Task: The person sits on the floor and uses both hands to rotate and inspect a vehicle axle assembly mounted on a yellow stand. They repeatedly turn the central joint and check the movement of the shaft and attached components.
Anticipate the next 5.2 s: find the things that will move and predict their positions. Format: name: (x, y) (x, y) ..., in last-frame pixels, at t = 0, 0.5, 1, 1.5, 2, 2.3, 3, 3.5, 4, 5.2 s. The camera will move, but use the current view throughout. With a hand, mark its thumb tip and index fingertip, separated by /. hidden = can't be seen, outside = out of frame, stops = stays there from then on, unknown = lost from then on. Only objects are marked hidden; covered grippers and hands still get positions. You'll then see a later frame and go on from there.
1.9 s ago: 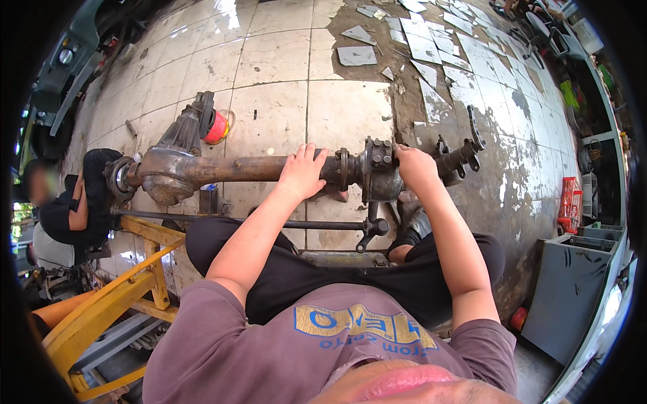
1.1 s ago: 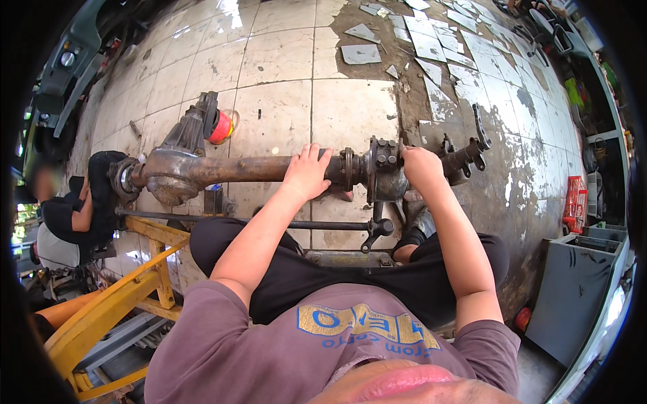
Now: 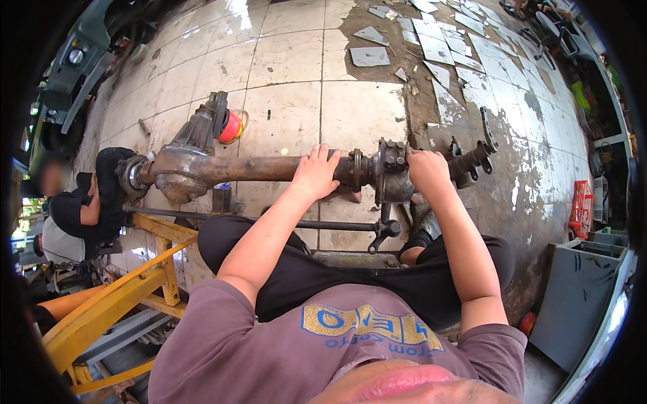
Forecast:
right hand: (416, 164)/(415, 167) (415, 166)/(415, 168) (416, 167)/(416, 170) (413, 166)/(411, 164) (415, 164)/(411, 157) (417, 164)/(411, 154) (415, 163)/(413, 164) stops

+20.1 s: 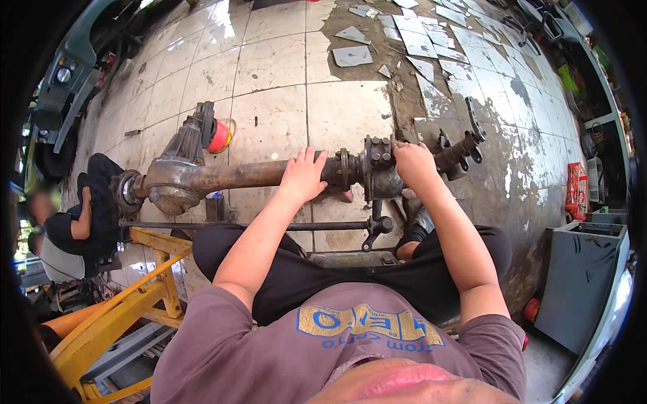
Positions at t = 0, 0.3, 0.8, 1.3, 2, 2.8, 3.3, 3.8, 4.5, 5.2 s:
small thin metal scraper: (394, 142) (391, 142) (392, 142) (394, 143) (392, 141) (395, 144) (394, 142) (406, 137) (394, 139) (394, 139)
right hand: (400, 159)/(399, 160) (401, 158)/(399, 160) (399, 159)/(398, 160) (401, 158)/(399, 157) (400, 157)/(399, 159) (403, 158)/(402, 161) (400, 157)/(398, 157) (418, 146)/(408, 142) (405, 151)/(393, 142) (404, 148)/(394, 142)

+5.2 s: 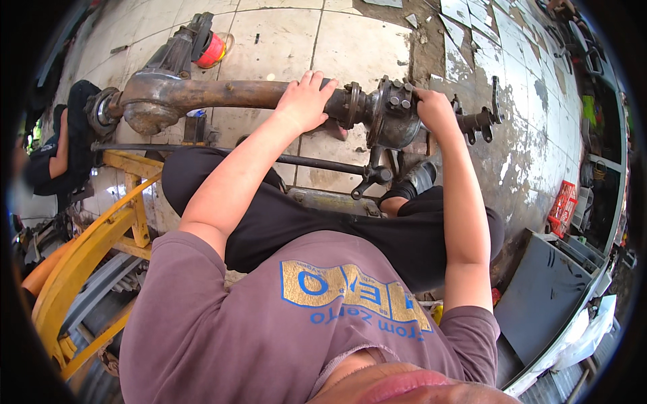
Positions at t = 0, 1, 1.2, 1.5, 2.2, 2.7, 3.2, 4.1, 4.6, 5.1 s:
right hand: (421, 102)/(411, 92) (412, 100)/(408, 101) (413, 100)/(409, 101) (407, 103)/(404, 102) (408, 107)/(405, 106) (406, 110)/(403, 109) (402, 109)/(400, 109) (409, 113)/(408, 115) (418, 110)/(414, 109) (419, 111)/(416, 112)

